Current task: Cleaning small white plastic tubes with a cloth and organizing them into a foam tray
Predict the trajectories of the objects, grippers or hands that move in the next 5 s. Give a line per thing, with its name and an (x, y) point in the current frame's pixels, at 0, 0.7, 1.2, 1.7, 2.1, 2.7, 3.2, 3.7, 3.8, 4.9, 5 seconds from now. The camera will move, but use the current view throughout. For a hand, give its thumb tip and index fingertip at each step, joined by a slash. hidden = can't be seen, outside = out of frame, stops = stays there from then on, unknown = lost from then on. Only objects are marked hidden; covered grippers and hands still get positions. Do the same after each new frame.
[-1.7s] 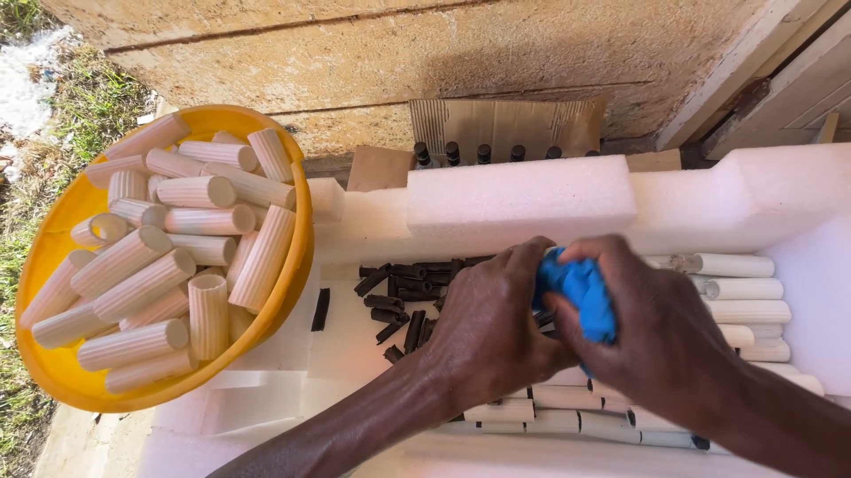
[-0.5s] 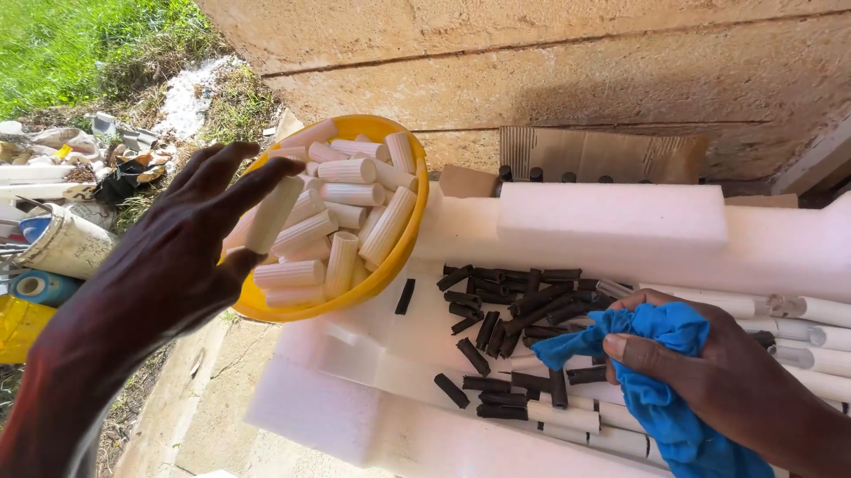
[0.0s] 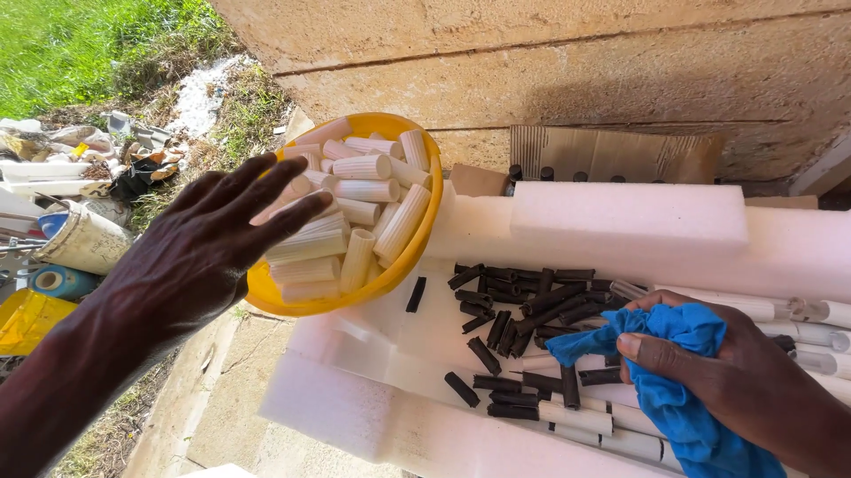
blue cloth: (675, 374) outside outside (843, 269) (711, 348) (731, 292) (690, 295) (728, 279) (738, 297) (726, 349) (724, 346)
white ribbed plastic tube: hidden hidden hidden (631, 266) (650, 284) (664, 282) (646, 278) (677, 297) (675, 271) (670, 297) (670, 296)
left hand: (220, 264)/(319, 200) (662, 332)/(696, 314) (702, 356)/(694, 331) (636, 294)/(632, 261) (645, 306)/(654, 269) (686, 324)/(700, 244) (661, 329)/(673, 264) (695, 348)/(706, 275) (689, 330)/(702, 229) (687, 355)/(688, 249) (689, 352)/(689, 244)
right hand: (618, 335)/(622, 358) (845, 160)/outside (820, 172)/(833, 207) (772, 230)/(750, 222) (665, 333)/(670, 305) (681, 264)/(689, 254) (670, 293)/(641, 266) (698, 251)/(683, 251) (739, 213)/(742, 249) (639, 302)/(677, 328) (644, 292)/(699, 325)

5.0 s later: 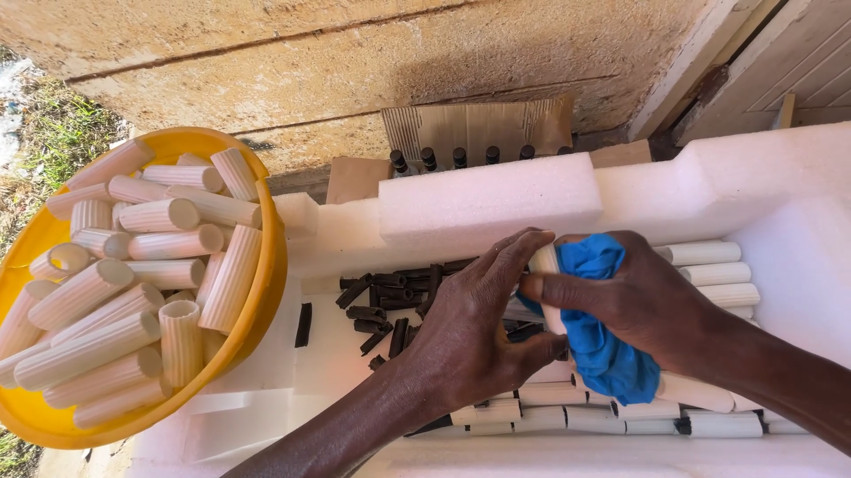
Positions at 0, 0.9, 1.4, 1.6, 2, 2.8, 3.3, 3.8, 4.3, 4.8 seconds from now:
blue cloth: (601, 323) (588, 349) (578, 365) (580, 368) (579, 368) (713, 195) (711, 203) (666, 236) (620, 268) (587, 277)
white ribbed plastic tube: (548, 285) (414, 259) (38, 157) (130, 150) (153, 146) (192, 138) stops
white ribbed plastic tube: hidden hidden hidden hidden hidden hidden hidden (520, 277) (544, 254) (543, 270)
clear tube: hidden (503, 338) (503, 338) (503, 338) (503, 338) (560, 315) (537, 396) stops
left hand: (573, 343)/(554, 233) (456, 325)/(339, 166) (95, 154)/(59, 195) (183, 156)/(27, 184) (224, 144)/(100, 168) (549, 321)/(532, 307) (561, 276)/(559, 278) (509, 293)/(480, 306) (550, 283)/(555, 236) (587, 324)/(558, 232)
right hand: (525, 282)/(577, 306) (529, 271)/(556, 343) (510, 321)/(556, 369) (510, 326)/(550, 361) (509, 330)/(542, 365) (665, 130)/(689, 199) (653, 142)/(693, 209) (605, 223)/(610, 239) (563, 225)/(565, 247) (583, 215)/(559, 240)

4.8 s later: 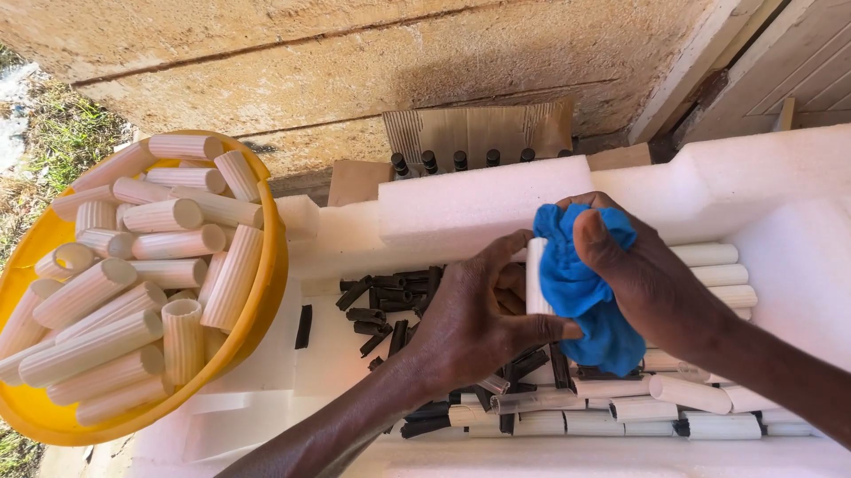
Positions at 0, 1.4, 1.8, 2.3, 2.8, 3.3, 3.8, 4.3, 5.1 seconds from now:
blue cloth: (582, 285) (589, 315) (596, 344) (605, 337) (571, 362) (568, 382) (569, 376) (740, 185) (717, 195)
white ribbed plastic tube: (539, 279) (546, 281) (538, 260) (545, 264) (377, 226) (152, 147) (176, 160) stops
left hand: (581, 333)/(554, 240) (578, 336)/(551, 231) (558, 318)/(530, 214) (569, 315)/(538, 221) (424, 285)/(332, 167) (185, 154)/(155, 188) (199, 102)/(86, 163) (583, 281)/(594, 255) (616, 303)/(629, 280)
right hand: (578, 224)/(555, 248) (529, 272)/(582, 302) (540, 269)/(573, 308) (548, 267)/(562, 305) (514, 307)/(525, 350) (502, 345)/(552, 376) (509, 341)/(554, 364) (710, 101)/(711, 177) (666, 130)/(719, 199)

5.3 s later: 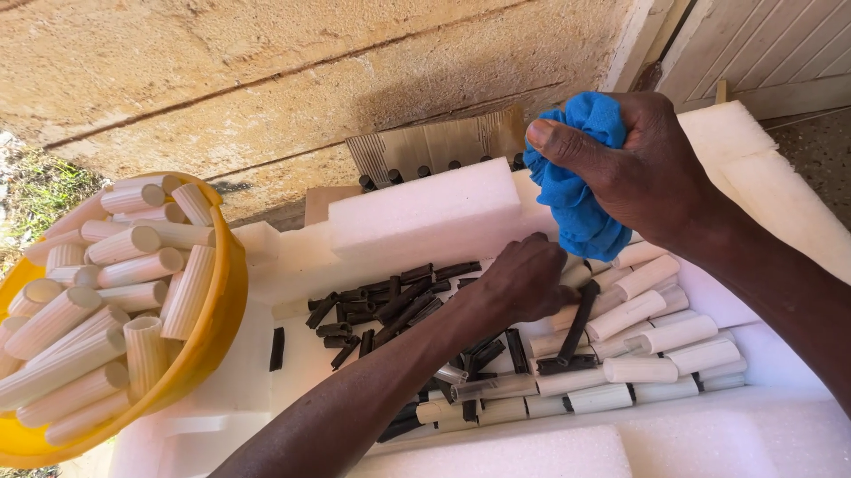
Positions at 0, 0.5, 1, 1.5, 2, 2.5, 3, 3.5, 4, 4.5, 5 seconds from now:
blue cloth: (580, 175) (582, 174) (535, 280) (546, 256) (552, 253) (549, 255) (554, 263) (547, 262) (507, 256) (487, 283) (529, 303)
white ribbed plastic tube: (574, 276) (514, 272) (463, 253) (484, 256) (502, 261) (487, 258) (489, 268) (480, 262) (462, 258) (461, 247) (483, 252)
white ribbed plastic tube: hidden (485, 267) (434, 251) (437, 266) (441, 261) (422, 267) (442, 291) (432, 284) (438, 273) stops
left hand: (574, 302)/(548, 278) (523, 301)/(517, 286) (474, 274)/(476, 253) (468, 265)/(494, 257) (442, 232)/(456, 235) (435, 243)/(438, 221) (480, 304)/(490, 208) (485, 321)/(485, 217) (490, 306)/(471, 229) (485, 310)/(470, 224) (498, 307)/(469, 202)
right hand: (531, 125)/(575, 182) (535, 128)/(589, 179) (494, 283)/(470, 245) (496, 236)/(507, 256) (500, 246)/(518, 262) (497, 240)/(504, 257) (503, 256)/(505, 245) (512, 243)/(494, 226) (490, 231)/(494, 229) (461, 288)/(452, 269) (477, 249)/(480, 255)

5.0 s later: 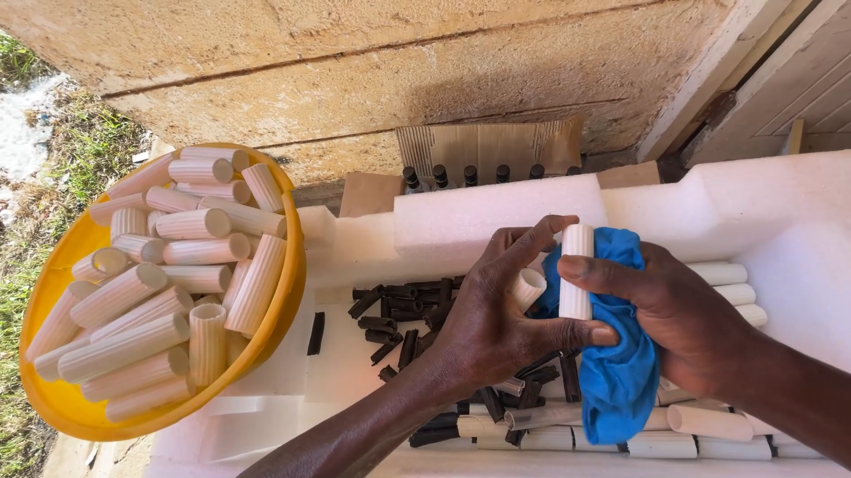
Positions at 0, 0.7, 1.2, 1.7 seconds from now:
blue cloth: (614, 335) (621, 333) (602, 335) (595, 342)
white ribbed plastic tube: (576, 274) (573, 262) (532, 234) (103, 110)
white ribbed plastic tube: (524, 289) (511, 289) (492, 272) (16, 165)
left hand: (602, 340)/(574, 219) (579, 325)/(566, 223) (559, 284)/(519, 197) (187, 168)/(127, 130)
right hand: (564, 268)/(562, 274) (564, 264)/(590, 293) (570, 255)/(592, 326) (547, 281)/(566, 350)

